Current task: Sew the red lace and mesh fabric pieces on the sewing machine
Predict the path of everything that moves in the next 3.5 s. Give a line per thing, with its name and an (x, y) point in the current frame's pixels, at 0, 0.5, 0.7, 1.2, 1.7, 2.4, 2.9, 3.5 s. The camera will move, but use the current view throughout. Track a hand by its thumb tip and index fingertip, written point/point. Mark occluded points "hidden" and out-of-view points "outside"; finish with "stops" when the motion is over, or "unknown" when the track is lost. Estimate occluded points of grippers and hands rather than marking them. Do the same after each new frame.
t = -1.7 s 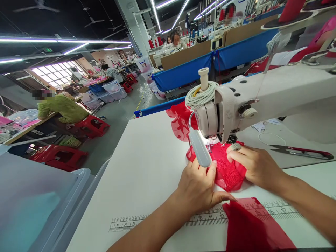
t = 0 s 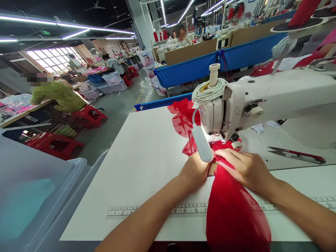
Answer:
red lace and mesh piece: (216, 149) (215, 150) (214, 149) (216, 150) (217, 151) (215, 150) (211, 148) (191, 142)
left hand: (210, 156)/(215, 162) (213, 160)/(213, 166) (205, 155)/(211, 163) (205, 161)/(207, 169) (242, 199)/(220, 165) (240, 195)/(216, 161) (238, 191)/(214, 157) (241, 190)/(219, 159)
right hand: (226, 161)/(216, 155) (223, 160)/(217, 161) (225, 156)/(219, 157) (226, 163)/(218, 160) (233, 164)/(223, 167) (234, 159)/(223, 163) (233, 157)/(222, 160) (226, 161)/(217, 161)

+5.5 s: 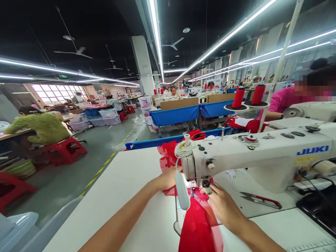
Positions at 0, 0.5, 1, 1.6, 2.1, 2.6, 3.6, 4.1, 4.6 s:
red lace and mesh piece: (198, 228) (198, 211) outside outside (202, 251) outside outside outside outside
right hand: (213, 193)/(201, 195) (200, 191)/(198, 189) (213, 194)/(207, 194) unknown

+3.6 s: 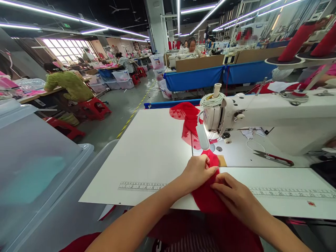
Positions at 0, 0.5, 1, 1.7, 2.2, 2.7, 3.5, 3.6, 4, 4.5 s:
red lace and mesh piece: (210, 185) (215, 186) (215, 186) (216, 188) (221, 187) (223, 184) stops
left hand: (216, 170)/(207, 169) (202, 158)/(202, 162) (201, 156)/(201, 162) (200, 161)/(206, 159) (205, 155)/(205, 159) (205, 156)/(208, 158) (201, 156)/(206, 158) (201, 157)/(208, 157) (197, 155)/(204, 155) (198, 154)/(203, 156)
right hand: (219, 187)/(210, 189) (218, 161)/(221, 164) (216, 160)/(216, 157) (216, 159)/(210, 162) (218, 160)/(206, 156) (222, 159)/(209, 156) (221, 158)/(208, 153) (221, 157)/(209, 153) (220, 157)/(208, 151) (221, 156)/(209, 149)

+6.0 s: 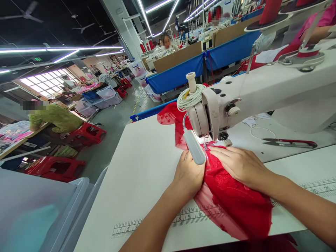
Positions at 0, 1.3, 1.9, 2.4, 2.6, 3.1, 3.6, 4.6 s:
red lace and mesh piece: (234, 195) (237, 192) (235, 191) (232, 185) (232, 184) (233, 185) (233, 186) (230, 181)
left hand: (201, 161)/(203, 163) (225, 189)/(211, 163) (221, 186)/(213, 161) (215, 175)/(207, 159) (220, 182)/(208, 162) (220, 180)/(211, 163) (224, 187)/(213, 161) (212, 174)/(207, 159)
right hand: (223, 157)/(208, 151) (231, 162)/(217, 165) (233, 162)/(217, 163) (228, 157)/(214, 157) (225, 156)/(212, 156) (233, 162)/(222, 169) (234, 163)/(224, 170) (231, 157)/(219, 163)

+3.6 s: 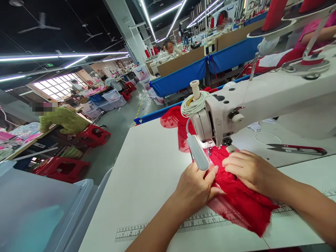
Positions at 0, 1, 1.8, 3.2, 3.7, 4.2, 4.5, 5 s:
red lace and mesh piece: (237, 193) (234, 187) (231, 184) (229, 160) (229, 153) (229, 163) (232, 177) (230, 178)
left hand: (228, 194)/(216, 167) (216, 180)/(210, 164) (214, 190)/(218, 200) (211, 159)/(204, 164) (221, 175)/(206, 166) (208, 170)/(207, 176) (207, 167)/(211, 174) (214, 172)/(217, 169)
right hand: (238, 169)/(228, 176) (235, 162)/(223, 169) unknown

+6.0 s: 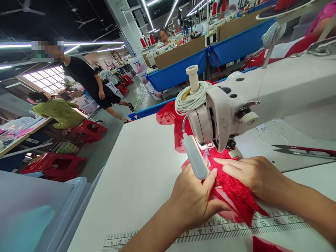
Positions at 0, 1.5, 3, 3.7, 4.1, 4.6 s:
red lace and mesh piece: (231, 188) (230, 184) (228, 180) (228, 178) (223, 169) (222, 163)
red lace and mesh piece: (268, 246) (268, 246) (268, 246) (268, 246) (268, 246) (263, 240)
left hand: (233, 213)/(216, 170) (232, 204)/(213, 167) (221, 187)/(213, 165) (205, 177)/(213, 181) (214, 174)/(213, 180) (209, 172)/(201, 173)
right hand: (228, 172)/(225, 175) (231, 166)/(233, 175) (240, 163)/(236, 174) (231, 168)/(234, 180) (231, 170)/(235, 176) (229, 168)/(233, 167)

